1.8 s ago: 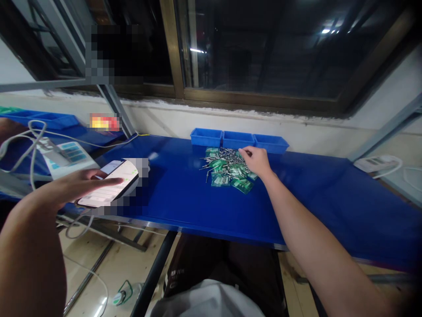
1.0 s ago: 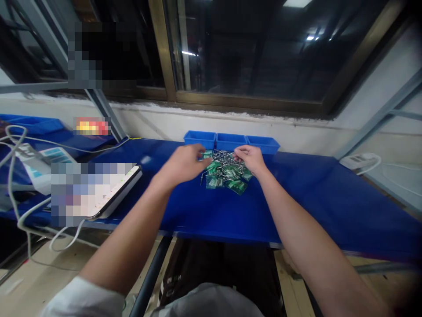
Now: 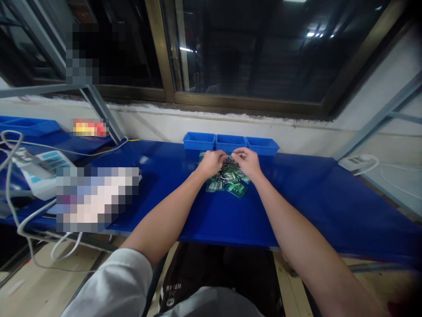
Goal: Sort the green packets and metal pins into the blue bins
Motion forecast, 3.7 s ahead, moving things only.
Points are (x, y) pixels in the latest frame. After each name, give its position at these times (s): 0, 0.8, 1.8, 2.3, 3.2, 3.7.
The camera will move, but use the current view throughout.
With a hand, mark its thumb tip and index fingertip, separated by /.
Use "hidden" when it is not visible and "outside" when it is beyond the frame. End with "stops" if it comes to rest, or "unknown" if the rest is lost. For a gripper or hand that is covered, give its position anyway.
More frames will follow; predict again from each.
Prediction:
small metal pin: (231, 155) (248, 150) hidden hidden hidden hidden
small metal pin: hidden hidden hidden (235, 158) (235, 156) (249, 151)
left hand: (225, 156)/(227, 160) (214, 151)/(215, 146) (228, 167)/(223, 157) (229, 167)/(224, 155) (230, 159)/(230, 159) (223, 157)/(224, 155)
right hand: (231, 155)/(233, 154) (249, 152)/(247, 149) (235, 163)/(236, 160) (234, 158)/(236, 161) (236, 155)/(236, 155) (248, 152)/(247, 149)

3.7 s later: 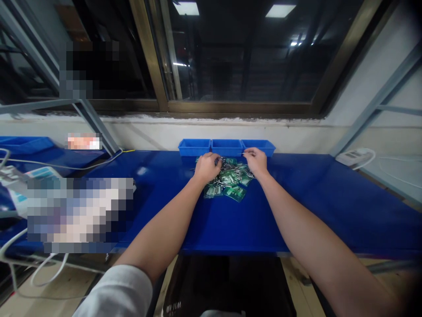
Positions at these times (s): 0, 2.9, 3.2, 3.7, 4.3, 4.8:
left hand: (220, 161)/(221, 159) (156, 156)/(132, 153) (219, 158)/(221, 157) (226, 166)/(228, 166) (227, 162)/(230, 160) (229, 161)/(229, 155)
right hand: (245, 154)/(244, 152) (243, 162)/(240, 156) (230, 168)/(227, 167) (230, 165)/(229, 167) (232, 161)/(230, 163) (239, 154)/(237, 156)

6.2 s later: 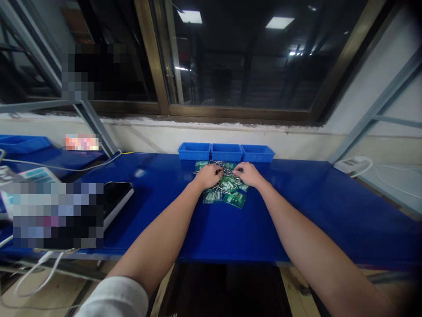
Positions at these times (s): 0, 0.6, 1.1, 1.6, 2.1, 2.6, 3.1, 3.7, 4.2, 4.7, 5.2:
small metal pin: hidden hidden (230, 163) (230, 165) (230, 163) (241, 160) hidden hidden hidden hidden hidden
left hand: (222, 172)/(224, 172) (228, 169)/(229, 171) (228, 169)/(227, 173) (230, 165)/(229, 164) (227, 162)/(227, 165) (222, 160)/(219, 157) (216, 164)/(214, 161) (226, 172)/(222, 164) (230, 180)/(224, 167) (230, 180)/(224, 166) (224, 167)/(223, 170)
right hand: (234, 171)/(233, 173) (232, 161)/(236, 172) (230, 165)/(231, 159) (228, 167)/(229, 168) (232, 166)/(232, 166) (243, 163)/(241, 160) (249, 163)/(252, 152) (246, 163)/(245, 158) (233, 169)/(231, 170) (233, 168)/(234, 173) (230, 165)/(229, 166)

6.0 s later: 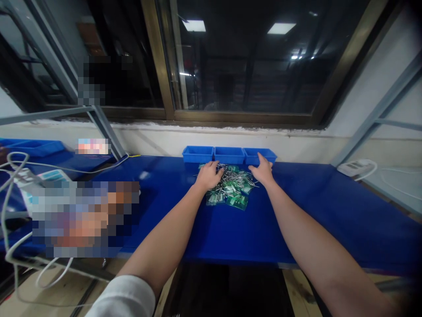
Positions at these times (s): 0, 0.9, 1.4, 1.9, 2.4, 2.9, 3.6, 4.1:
small metal pin: hidden hidden (231, 168) (249, 157) hidden hidden hidden hidden
left hand: (223, 169)/(219, 162) (227, 175)/(226, 170) (225, 170)/(227, 171) (222, 168)/(222, 163) (230, 176)/(225, 167) (230, 179)/(227, 170) (230, 175)/(227, 166) (225, 170)/(226, 171)
right hand: (251, 166)/(255, 154) (232, 175)/(232, 177) (231, 171)/(231, 169) (249, 163)/(249, 157) (241, 166)/(240, 161) (230, 176)/(229, 175) (236, 167)/(233, 169) (232, 169)/(230, 170)

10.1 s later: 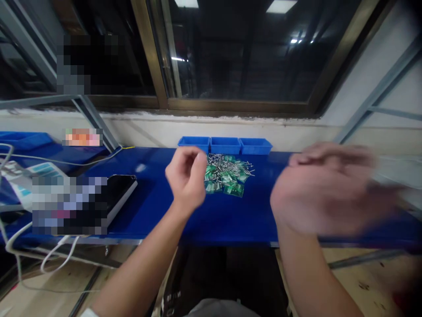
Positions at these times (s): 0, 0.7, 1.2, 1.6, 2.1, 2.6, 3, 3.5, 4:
small metal pin: hidden hidden hidden (228, 157) (229, 155) (248, 148) hidden hidden hidden
left hand: (202, 153)/(206, 156) (220, 163)/(218, 165) (221, 161)/(222, 162) (224, 159)/(225, 161) (225, 158)/(226, 157) (210, 155)/(211, 153) (213, 157)/(214, 155) (220, 162)/(221, 161) (220, 165)/(222, 167)

